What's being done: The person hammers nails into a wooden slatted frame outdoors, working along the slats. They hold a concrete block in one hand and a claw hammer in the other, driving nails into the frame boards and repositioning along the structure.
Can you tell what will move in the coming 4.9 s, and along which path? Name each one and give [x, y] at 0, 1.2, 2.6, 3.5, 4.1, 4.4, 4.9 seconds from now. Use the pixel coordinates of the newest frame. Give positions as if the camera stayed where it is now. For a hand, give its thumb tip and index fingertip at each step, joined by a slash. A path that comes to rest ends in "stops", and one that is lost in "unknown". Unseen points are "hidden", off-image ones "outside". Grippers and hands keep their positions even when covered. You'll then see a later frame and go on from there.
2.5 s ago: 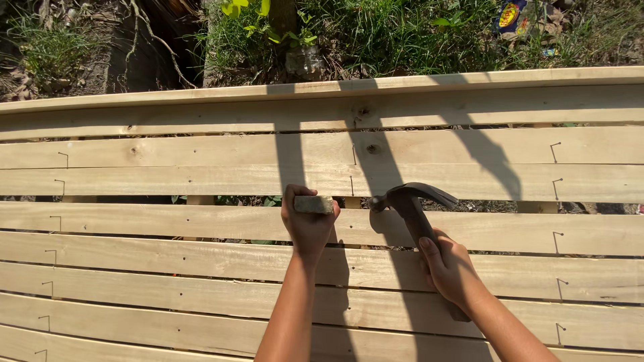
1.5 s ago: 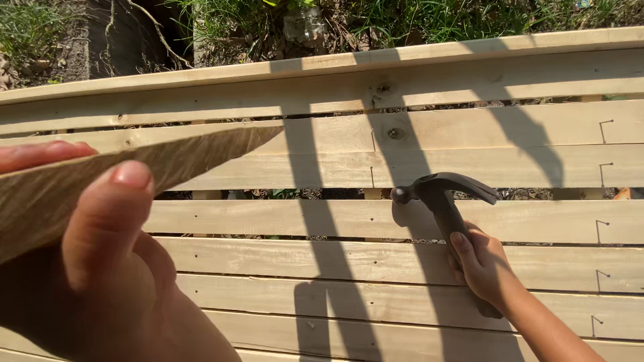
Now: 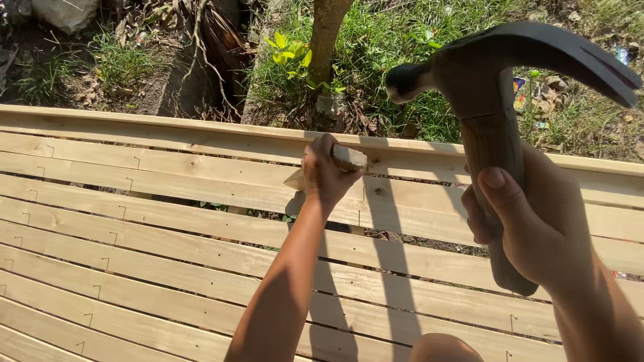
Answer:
wooden wedge block: [337, 163] [295, 145] [292, 181] [292, 181] [292, 181] [305, 181] [314, 178]
claw hammer with wooden handle: [493, 141] [310, 139] [471, 213] stops
left hand: [357, 166]/[336, 147] [336, 153]/[313, 138] [342, 218]/[349, 196] [349, 223]/[348, 209] [344, 220]/[344, 212] [350, 215]/[346, 211] [351, 213]/[347, 211]
right hand: [487, 164]/[468, 165] [308, 141]/[327, 155] [367, 231]/[378, 208] [374, 233]/[381, 216] [332, 193]/[340, 168] [347, 200]/[352, 174] [366, 206]/[368, 175]

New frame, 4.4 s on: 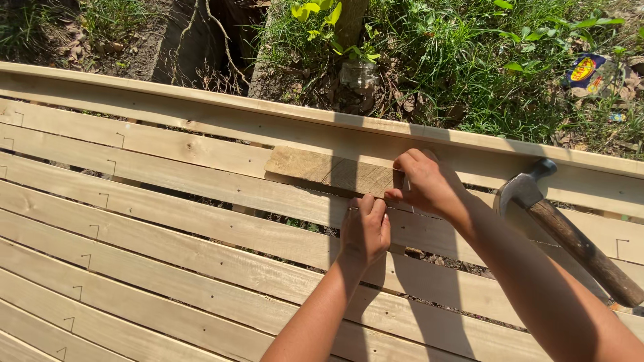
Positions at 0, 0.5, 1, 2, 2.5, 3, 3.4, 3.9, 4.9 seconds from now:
wooden wedge block: [332, 170] [343, 167] [363, 159] [387, 128] [355, 157] [355, 219] [363, 202] [359, 231] [376, 201]
claw hammer with wooden handle: [563, 229] [563, 229] [563, 229] [563, 229] [563, 229] [563, 229] [563, 229] [542, 215] [575, 356]
left hand: [386, 216]/[382, 211] [387, 214]/[383, 211] [320, 215]/[317, 191] [324, 192]/[318, 198] [322, 198]/[317, 189] [312, 180]/[341, 160] [319, 194]/[360, 195] [316, 212]/[356, 213] [333, 181]/[354, 191]
right hand: [383, 197]/[392, 164] [407, 205]/[412, 166] [417, 174]/[423, 143] [426, 76]/[429, 70] [344, 162]/[350, 139] [342, 218]/[344, 189] [425, 213]/[455, 172] [530, 226]/[555, 230] [535, 327]/[494, 309]

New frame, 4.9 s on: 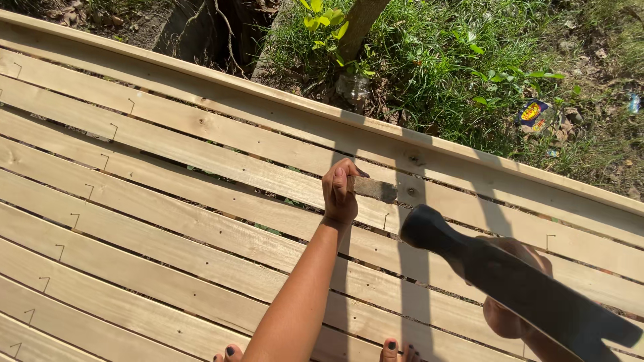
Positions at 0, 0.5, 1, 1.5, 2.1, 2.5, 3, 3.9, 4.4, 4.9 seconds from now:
wooden wedge block: [372, 188] [362, 183] [371, 153] [359, 167] [345, 189] [354, 198] [347, 210] [349, 207] [352, 208] [351, 198]
claw hammer with wooden handle: [513, 287] [434, 216] [483, 230] [545, 190] [420, 218] [457, 241] [420, 266] [479, 249] [436, 245] [438, 252]
left hand: [339, 168]/[352, 181] [342, 163]/[349, 181] [338, 153]/[353, 158] [331, 151]/[340, 164] [330, 172]/[340, 187] [327, 175]/[340, 189] [326, 182]/[337, 196] [326, 182]/[336, 197] [327, 182]/[339, 196] [353, 211]/[348, 187]
right hand: [489, 270]/[461, 265] [460, 238]/[446, 226] [484, 259]/[459, 235] [548, 258]/[501, 221] [436, 242]/[432, 250] [448, 264]/[438, 258] [413, 276]/[426, 276] [454, 267]/[448, 248] [423, 260]/[432, 254] [435, 247]/[428, 262]

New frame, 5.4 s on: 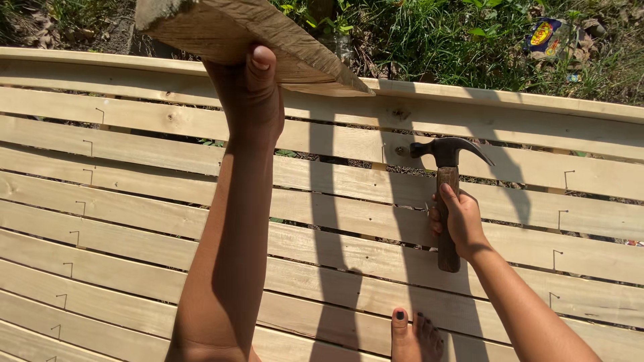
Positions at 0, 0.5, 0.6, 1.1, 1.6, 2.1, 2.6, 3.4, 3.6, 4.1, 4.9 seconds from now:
wooden wedge block: [252, 42] [318, 98] [322, 93] [354, 106] [356, 110] [356, 118] [342, 124] [353, 131] [352, 129] [352, 123] [346, 118]
claw hammer with wooden handle: [448, 191] [475, 192] [477, 187] [538, 114] [492, 115] [502, 117] [451, 171] [446, 176] [445, 176] [440, 183] [436, 186]
left hand: [279, 80]/[257, 51] [338, 110]/[320, 95] [344, 105]/[323, 86] [375, 120]/[354, 102] [379, 125]/[351, 113] [379, 132]/[348, 120] [363, 134]/[340, 117] [363, 140]/[346, 122] [363, 137]/[344, 123] [365, 133]/[343, 119] [374, 130]/[340, 115]
right hand: [444, 184]/[436, 200] [471, 188]/[461, 202] [472, 184]/[462, 197] [533, 146]/[503, 139] [461, 146]/[451, 135] [501, 153]/[478, 142] [431, 185]/[434, 186] [427, 189]/[431, 189] [426, 187]/[429, 187] [423, 194]/[428, 193] [421, 196]/[426, 194]

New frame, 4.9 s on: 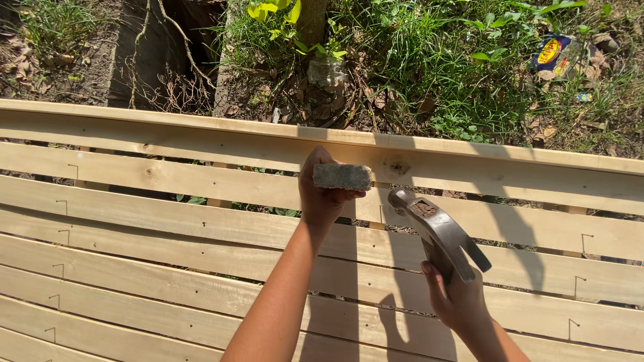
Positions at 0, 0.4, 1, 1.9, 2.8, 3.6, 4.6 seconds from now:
wooden wedge block: [341, 178] [345, 176] [346, 172] [267, 217] [341, 252] [347, 252] [316, 275]
claw hammer with wooden handle: [441, 246] [523, 244] [416, 228] [446, 227] [477, 328] outside [457, 267]
left hand: [372, 193]/[334, 172] [368, 195]/[335, 175] [369, 185]/[337, 169] [289, 236]/[280, 211] [366, 276]/[344, 255] [364, 271]/[339, 250] [329, 270]/[319, 258]
right hand: [424, 258]/[429, 252] [474, 269]/[471, 249] [415, 248]/[429, 247] [448, 221]/[437, 240] outside/[465, 326] outside/[500, 346] [459, 279]/[460, 290]

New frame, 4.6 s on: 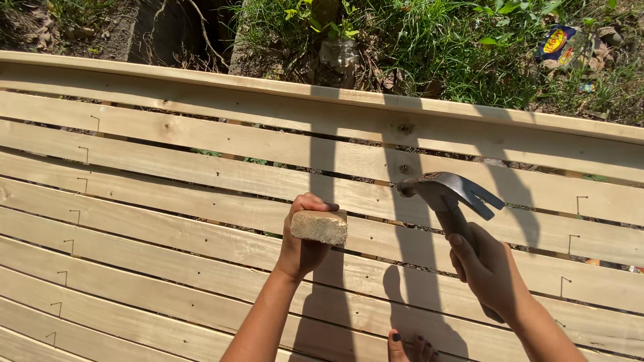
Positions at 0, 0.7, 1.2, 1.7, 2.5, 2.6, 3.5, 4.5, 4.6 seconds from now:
wooden wedge block: [320, 226] [331, 216] [302, 200] [308, 225] [352, 247] [351, 244] [323, 242] [334, 304] [326, 312]
claw hammer with wooden handle: [455, 226] [434, 217] [463, 234] [440, 233] [485, 255] [496, 278] [414, 275] outside outside
left hand: [333, 222]/[324, 211] [353, 222]/[331, 203] [327, 215]/[314, 197] [327, 243]/[319, 222] [362, 263]/[338, 243] [365, 262]/[338, 241] [336, 262]/[333, 242] [337, 325]/[331, 304] [336, 327]/[330, 305]
right hand: [455, 236]/[456, 249] [423, 229]/[428, 221] [462, 233]/[457, 248] [442, 239]/[438, 252] [465, 296]/[475, 284] [469, 308]/[471, 285] [406, 289]/[416, 290] outside outside

